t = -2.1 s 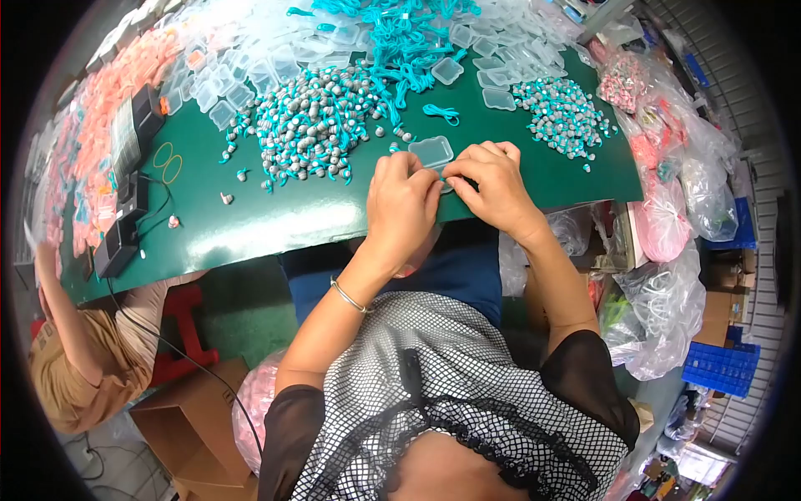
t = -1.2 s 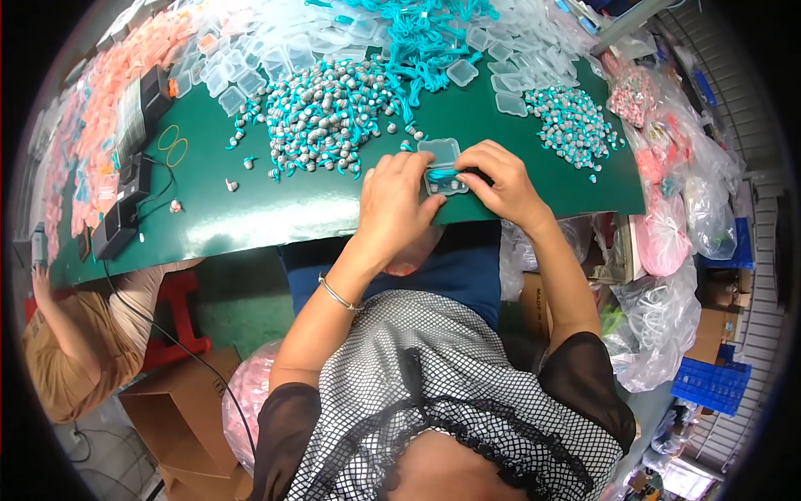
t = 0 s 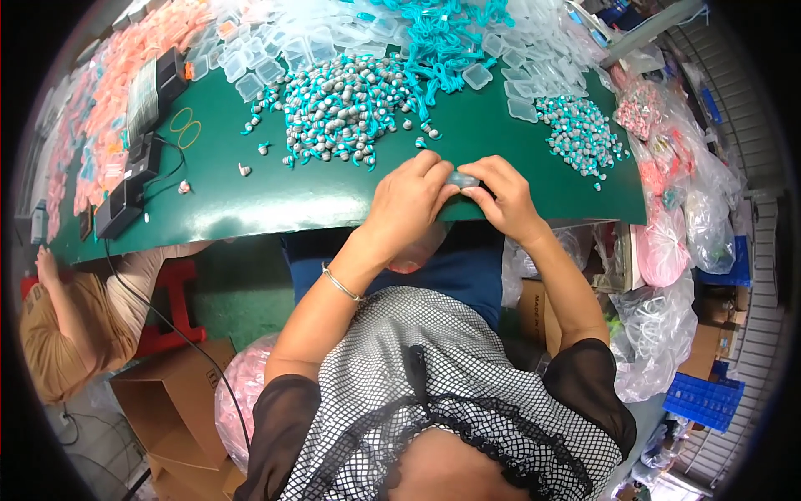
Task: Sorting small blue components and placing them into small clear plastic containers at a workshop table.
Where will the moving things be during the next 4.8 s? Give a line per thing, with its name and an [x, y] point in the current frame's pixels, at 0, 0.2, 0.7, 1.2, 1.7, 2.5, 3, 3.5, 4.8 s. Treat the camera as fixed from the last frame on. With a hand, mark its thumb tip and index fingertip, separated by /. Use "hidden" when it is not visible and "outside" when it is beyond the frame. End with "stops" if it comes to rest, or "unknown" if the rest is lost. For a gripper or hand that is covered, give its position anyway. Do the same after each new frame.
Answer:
clear plastic hinged case: [462, 180] [447, 184] [433, 179] [432, 181] [417, 187] stops
clear plastic hinged case: [477, 76] [477, 76] [477, 76] [477, 76] [479, 86] [474, 157] [474, 157] [476, 154] [483, 150]
bundled teal cord: [444, 175] [441, 175] [433, 175] [425, 178] [418, 180] hidden hidden hidden hidden
bundled teal cord: hidden hidden hidden hidden hidden [470, 137] [470, 137] [470, 137] [484, 149]
bundled teal cord: hidden hidden hidden hidden hidden [487, 145] [487, 145] [487, 145] [491, 122]
left hand: [454, 187]/[451, 166] [435, 193]/[433, 176] [431, 192]/[421, 166] [428, 194]/[417, 179] [413, 158]/[408, 141] [414, 152]/[415, 144] [446, 162]/[445, 150] [468, 167]/[464, 160] [463, 142]/[462, 139]
right hand: [467, 191]/[466, 169] [453, 192]/[451, 174] [444, 191]/[439, 164] [438, 192]/[436, 171] [482, 99]/[480, 89] [522, 138]/[521, 132] [549, 143]/[550, 136] [480, 173]/[484, 165] [507, 127]/[508, 116]

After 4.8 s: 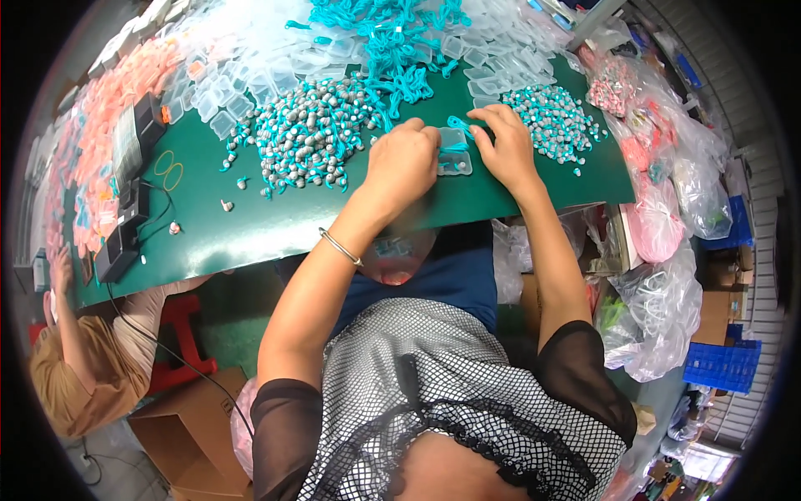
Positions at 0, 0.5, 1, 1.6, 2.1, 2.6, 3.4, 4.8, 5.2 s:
clear plastic hinged case: [453, 153] [454, 151] [458, 161] [436, 173] [367, 195] stops
clear plastic hinged case: [486, 94] [486, 94] [486, 94] [486, 94] [476, 122] [452, 169] [456, 164] [460, 168] [466, 180]
bundled teal cord: [452, 153] [452, 163] hidden hidden [368, 191] stops
bundled teal cord: [459, 124] [458, 123] [458, 123] [458, 123] [458, 123] [458, 123] [458, 123] [460, 175] [450, 178]
left hand: [432, 148]/[431, 146] [444, 164]/[439, 145] [444, 173]/[441, 141] [424, 188]/[419, 169] [384, 149]/[390, 141] [391, 153]/[388, 148] [450, 186]/[447, 179] [451, 198]/[447, 155] [453, 191]/[454, 164]
right hand: [475, 127]/[475, 115] [466, 140]/[463, 130] [461, 168]/[456, 144] [464, 143]/[460, 129] [489, 146]/[488, 142] [502, 136]/[500, 131] [468, 186]/[467, 181] [467, 155]/[464, 140] [470, 193]/[470, 169]

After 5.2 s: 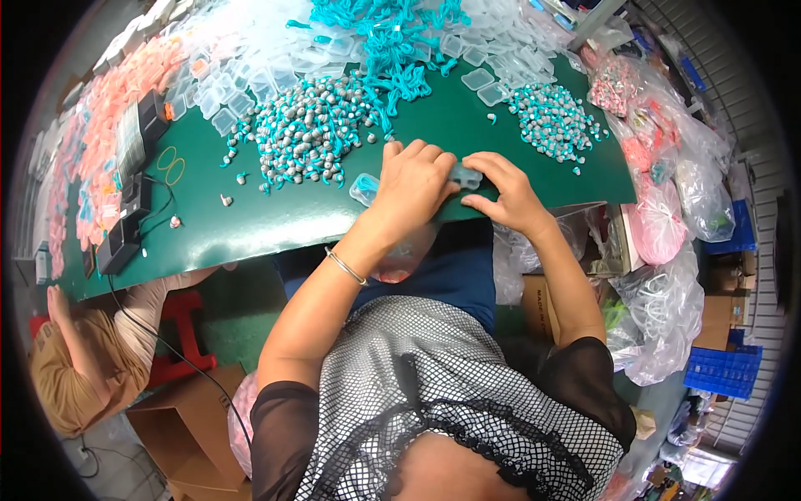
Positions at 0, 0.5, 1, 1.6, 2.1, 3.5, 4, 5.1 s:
clear plastic hinged case: hidden hidden [406, 161] [430, 154] [139, 130] hidden hidden hidden
clear plastic hinged case: [364, 189] [381, 183] [399, 178] [427, 155] [140, 129] hidden hidden hidden
clear plastic hinged case: [464, 177] [434, 169] [419, 183] [428, 155] [139, 130] hidden hidden hidden
clear plastic hinged case: [486, 86] [486, 86] [476, 81] [453, 127] [459, 131] [437, 165] [437, 165] [424, 169]
bundled teal cord: [448, 174] [433, 178] [417, 182] hidden hidden hidden hidden hidden
grey and teal earplug: hidden hidden hidden hidden hidden [478, 117] [477, 130] [425, 184]
left hand: [451, 188]/[452, 161] [423, 180]/[417, 166] [411, 207]/[396, 163] [427, 186]/[438, 156] [146, 133]/[136, 123] [394, 144]/[392, 138] [396, 147]/[402, 143] [424, 201]/[413, 169]
right hand: [468, 190]/[468, 166] [439, 178]/[434, 154] [480, 99]/[478, 92] [462, 150]/[454, 142] [468, 154]/[460, 147] [481, 121]/[479, 114] [480, 133]/[477, 125] [406, 113]/[400, 102]

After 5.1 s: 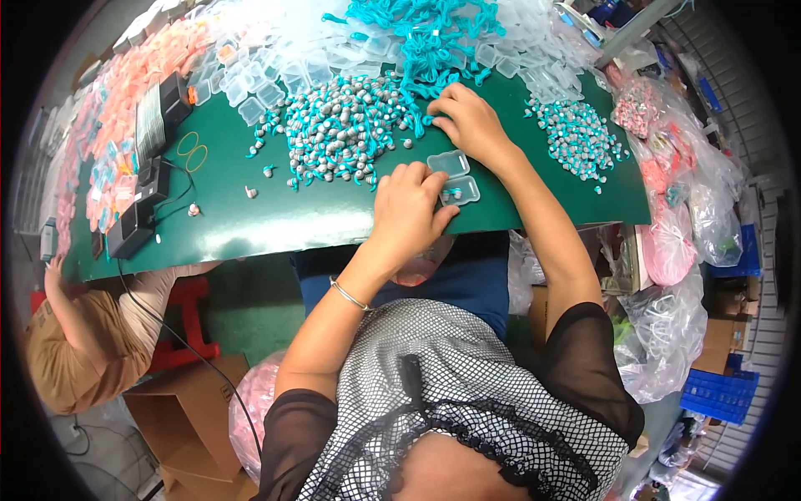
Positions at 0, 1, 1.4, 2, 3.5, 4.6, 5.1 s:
clear plastic hinged case: [454, 178] [455, 186] [459, 194] [435, 201] stops
clear plastic hinged case: hidden hidden hidden hidden [488, 108] [484, 172] [483, 178]
bundled teal cord: [428, 119] [453, 192] [446, 194] [435, 198] stops
left hand: [451, 210]/[444, 177] [449, 206]/[443, 168] [450, 204]/[444, 187] [415, 154]/[412, 146] [419, 167]/[421, 156] [474, 186]/[476, 183] [472, 198]/[473, 169]
right hand: [438, 120]/[433, 108] [469, 184]/[468, 162] [463, 204]/[459, 182] [499, 72]/[489, 44] [491, 118]/[496, 95] [494, 194]/[494, 189] [491, 146]/[485, 139]

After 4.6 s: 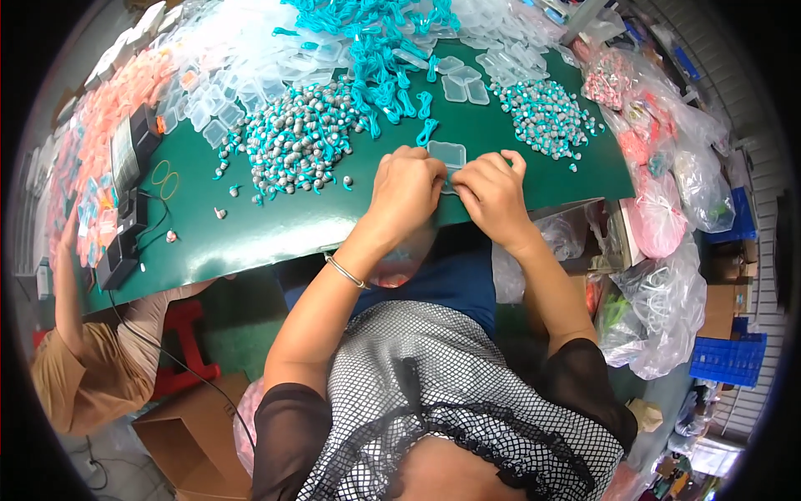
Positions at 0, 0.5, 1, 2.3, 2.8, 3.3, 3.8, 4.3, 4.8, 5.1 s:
clear plastic hinged case: [447, 164] [446, 170] [443, 172] [445, 175] [427, 181] stops
clear plastic hinged case: [466, 90] [466, 90] [466, 90] [466, 90] [456, 102] [447, 125] [454, 139] stops
bundled teal cord: [427, 130] [426, 131] [448, 161] hidden [429, 178] stops
left hand: [439, 180]/[440, 177] [438, 193]/[435, 163] [439, 200]/[434, 170] [439, 185]/[429, 177] [425, 197]/[423, 179] [346, 187]/[345, 177] [344, 179]/[354, 171] [360, 165]/[358, 158] [351, 165]/[358, 156] [361, 151]/[367, 140]
right hand: [459, 185]/[459, 181] [451, 137]/[444, 131] [465, 171]/[461, 162] [449, 186]/[445, 169] [460, 118]/[460, 110] [450, 136]/[445, 131] [534, 123]/[533, 116] [516, 129]/[516, 126] [486, 152]/[485, 144] [493, 155]/[485, 148]

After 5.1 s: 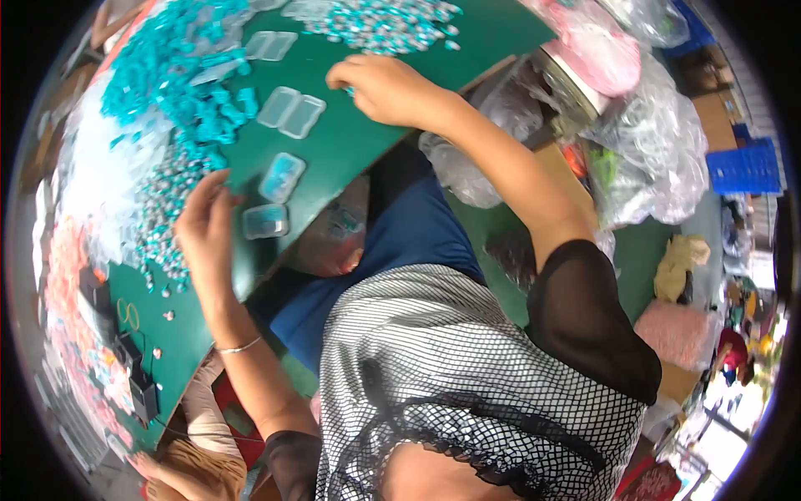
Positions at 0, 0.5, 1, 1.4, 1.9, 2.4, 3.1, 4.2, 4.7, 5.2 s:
clear plastic hinged case: [265, 222] [265, 222] [265, 222] [265, 222] [265, 222] hidden hidden [273, 171] [101, 287] hidden
clear plastic hinged case: [282, 177] hidden hidden hidden hidden hidden hidden [274, 170] [98, 295] hidden
clear plastic hinged case: [290, 111] [292, 108] [290, 109] [290, 115] [279, 123] [280, 130] [288, 123] [280, 165] [101, 285] hidden
left hand: [222, 189]/[223, 174] [305, 125]/[297, 118] [312, 131]/[289, 117] [302, 146]/[282, 122] [299, 152]/[278, 130] [287, 156]/[265, 137] [282, 139]/[272, 123] [281, 182]/[250, 142] [114, 284]/[98, 271] [62, 258]/[51, 233]
right hand: [355, 90]/[342, 89] [321, 103]/[311, 94] [311, 94]/[300, 92] [265, 57]/[256, 56] [291, 124]/[284, 118] [286, 119]/[278, 112] [299, 136]/[289, 122] [292, 173]/[267, 152] [288, 169]/[260, 153] [262, 200]/[255, 200]

